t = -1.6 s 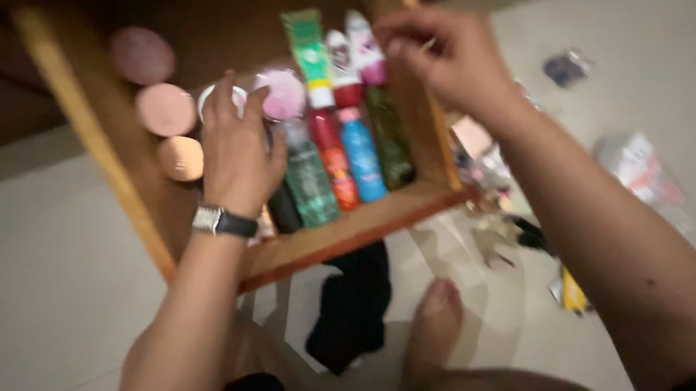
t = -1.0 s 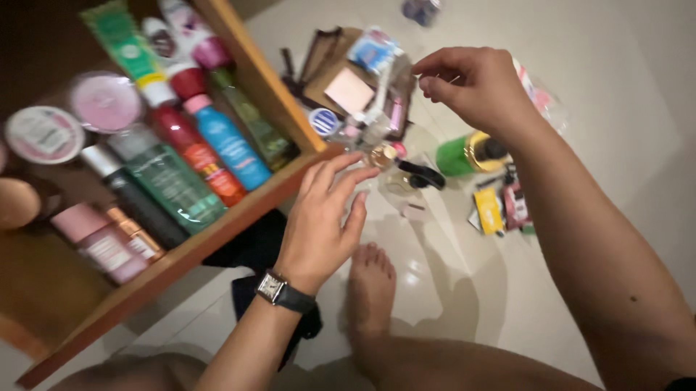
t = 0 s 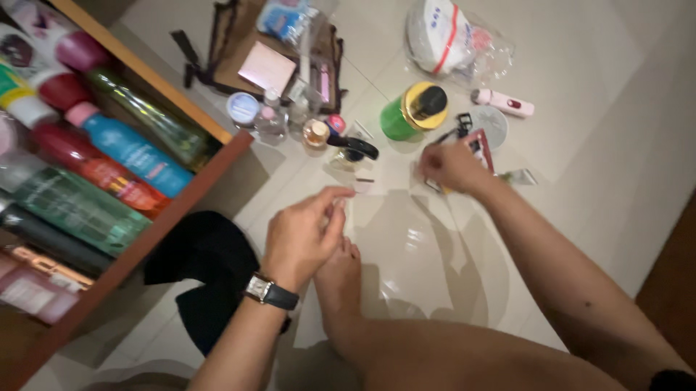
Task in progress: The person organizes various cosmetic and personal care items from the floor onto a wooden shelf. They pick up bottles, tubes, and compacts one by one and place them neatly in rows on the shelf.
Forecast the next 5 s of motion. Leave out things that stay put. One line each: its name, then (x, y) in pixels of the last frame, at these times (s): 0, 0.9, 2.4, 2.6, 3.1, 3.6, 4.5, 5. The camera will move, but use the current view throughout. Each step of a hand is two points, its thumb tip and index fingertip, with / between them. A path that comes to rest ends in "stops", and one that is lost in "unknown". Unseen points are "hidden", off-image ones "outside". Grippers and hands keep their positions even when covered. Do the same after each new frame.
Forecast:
small jar with black lid: (431, 101) (437, 105) (387, 214) (391, 212) (369, 208) (318, 193) (284, 191) (255, 229)
pink sachet: (478, 149) (478, 149) hidden (509, 145) (428, 215) stops
left hand: (343, 207)/(350, 194) (332, 210)/(338, 195) (365, 206)/(384, 207) (369, 206)/(386, 201) (345, 198)/(366, 191) (301, 187)/(323, 171) (291, 195)/(311, 183) (311, 235)/(311, 190)
right hand: (424, 174)/(427, 168) (424, 122)/(433, 87) (485, 137)/(493, 136) (506, 140)/(507, 152) (428, 183)/(432, 176) (383, 95)/(374, 86) (310, 81)/(306, 75) (312, 85)/(332, 76)

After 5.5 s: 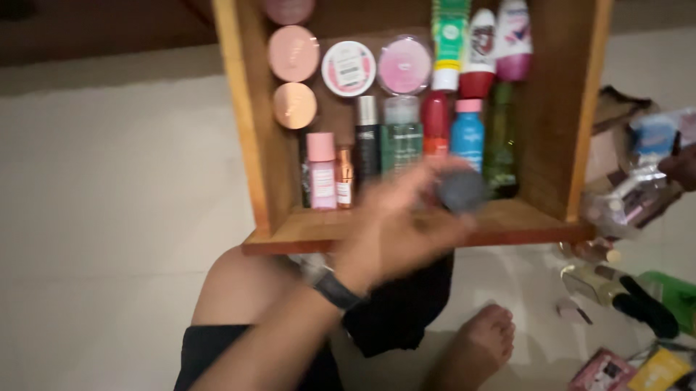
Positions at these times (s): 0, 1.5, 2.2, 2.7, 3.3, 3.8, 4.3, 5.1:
small jar with black lid: (461, 191) (342, 129) (343, 132) (352, 121) stops
left hand: (464, 225)/(464, 169) (256, 111)/(260, 80) (246, 116)/(250, 89) (239, 109)/(244, 88) (241, 109)/(246, 91) (243, 110)/(247, 90) (245, 114)/(249, 90) (285, 113)/(300, 87)
right hand: (592, 166)/(619, 162) (345, 139)/(352, 130) (346, 149)/(352, 140) (318, 197)/(324, 206) (335, 179)/(345, 183) (345, 173)/(344, 169) (314, 213)/(309, 200) (432, 188)/(412, 165)

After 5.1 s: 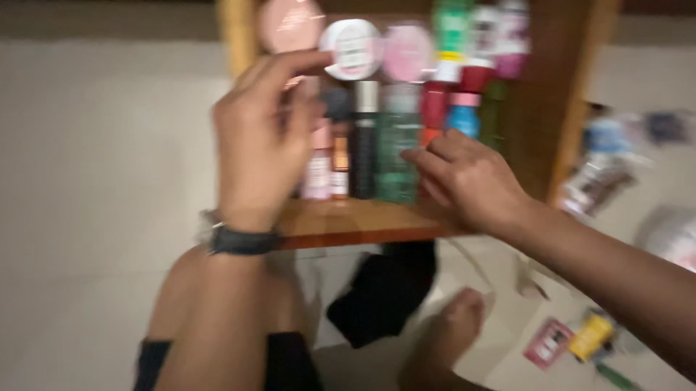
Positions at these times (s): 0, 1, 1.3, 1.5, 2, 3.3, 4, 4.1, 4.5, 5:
hair spray bottle with black trigger: (566, 282) (566, 282) (566, 282) (566, 282) (566, 282) (657, 279) (479, 25) (492, 16) outside outside
left hand: (305, 86)/(326, 58) (552, 233)/(577, 204) (541, 232)/(566, 207) (543, 233)/(566, 208) (546, 231)/(565, 211) (648, 334)/(668, 270) (491, 59)/(467, 49) (499, 52)/(477, 45) (479, 29)/(455, 11) (423, 12)/outside
right hand: (433, 178)/(415, 154) (603, 195)/(604, 182) (563, 181)/(554, 168) (581, 183)/(558, 174) (606, 200)/(602, 191) outside (492, 49)/(500, 29) (505, 34)/(510, 16) (488, 8)/outside outside

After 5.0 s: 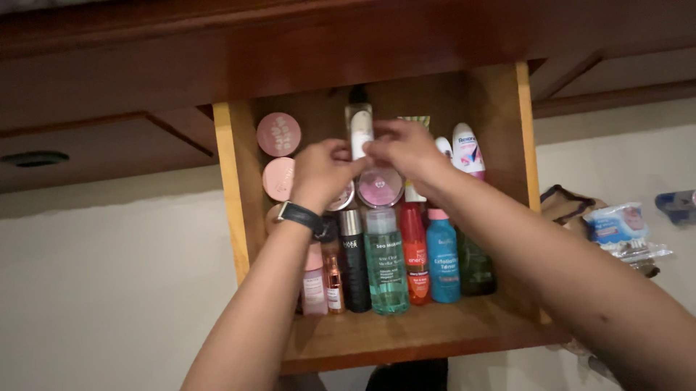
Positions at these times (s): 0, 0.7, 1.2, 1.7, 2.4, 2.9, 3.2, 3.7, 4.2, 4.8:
hair spray bottle with black trigger: (360, 128) (317, 132) (314, 137) (331, 164) (316, 166) (329, 182) stops
white-lidded British Rose jar: (341, 195) (341, 195) (326, 185) (378, 176) (386, 174) (377, 176) (377, 178) (375, 179) (380, 154) (427, 108)
left hand: (369, 166)/(349, 150) (328, 162)/(305, 152) (315, 156)/(300, 152) (335, 188)/(314, 171) (323, 177)/(322, 154) (330, 188)/(329, 167) (321, 196)/(322, 172) (303, 246)/(297, 241) (315, 265)/(300, 238) (369, 213)/(354, 171)
right hand: (367, 147)/(370, 129) (324, 142)/(329, 130) (329, 211)/(333, 165) (376, 208)/(385, 151) (386, 201)/(396, 150) (378, 202)/(386, 150) (377, 204)/(384, 152) (375, 209)/(380, 155) (382, 182)/(390, 129) (415, 134)/(441, 89)

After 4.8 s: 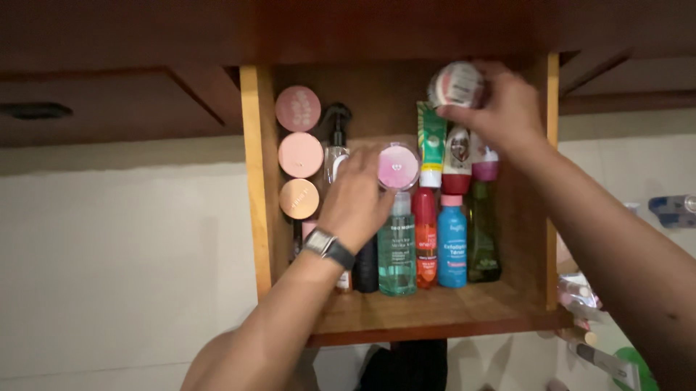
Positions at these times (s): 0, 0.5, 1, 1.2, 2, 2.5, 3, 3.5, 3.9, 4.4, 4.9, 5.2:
white-lidded British Rose jar: (457, 88) (440, 92) (394, 114) (392, 115) (398, 107) stops
small blue spray bottle with white cap: hidden hidden hidden hidden hidden hidden hidden hidden (601, 253) (629, 252) (594, 254) (545, 240)
small clear spray bottle: hidden hidden hidden hidden hidden hidden hidden hidden hidden (629, 299) (629, 299) (573, 284)
left hand: (391, 190)/(380, 145) (393, 173)/(392, 131) (381, 181)/(375, 143) (379, 180)/(375, 145) (329, 187)/(317, 158) (344, 192)/(341, 167) (526, 270)/(547, 246) (548, 286)/(571, 265) (554, 284)/(569, 261) (556, 278)/(570, 256) (600, 278)/(593, 263) (544, 259)/(537, 236)
right hand: (443, 114)/(476, 68) (432, 117)/(457, 74) (387, 137)/(402, 89) (390, 130)/(400, 88) (356, 161)/(345, 141) (399, 151)/(390, 133) outside (572, 272)/(566, 253) (624, 263)/(636, 247) (671, 237)/(687, 222) (643, 252)/(648, 235) (588, 287)/(590, 275)

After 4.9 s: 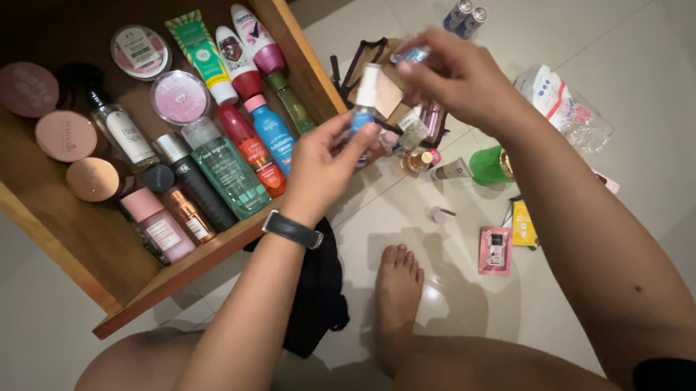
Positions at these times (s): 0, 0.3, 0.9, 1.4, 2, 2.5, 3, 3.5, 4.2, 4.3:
small blue spray bottle with white cap: (364, 109) (328, 119) (76, 95) (101, 102) (108, 98) (114, 95) (52, 40) (30, 21) (46, 24) (46, 27)
small clear spray bottle: (412, 133) (404, 143) (165, 39) (37, 56) (82, 87) (107, 61) (95, 97) (91, 109) (96, 106) (91, 109)
left hand: (373, 128)/(374, 117) (331, 137)/(326, 119) (100, 111)/(8, 53) (127, 125)/(67, 78) (134, 137)/(60, 67) (133, 119)/(79, 62) (70, 56)/(28, 9) (55, 33)/outside (57, 26)/(9, 18) (59, 25)/(10, 19)
right hand: (405, 85)/(407, 67) (417, 139)/(415, 127) (209, 29)/outside (48, 32)/outside (72, 55)/(43, 18) (108, 26)/outside (95, 69)/(73, 29) (88, 81)/(52, 49) (101, 77)/(71, 46) (95, 80)/(64, 47)

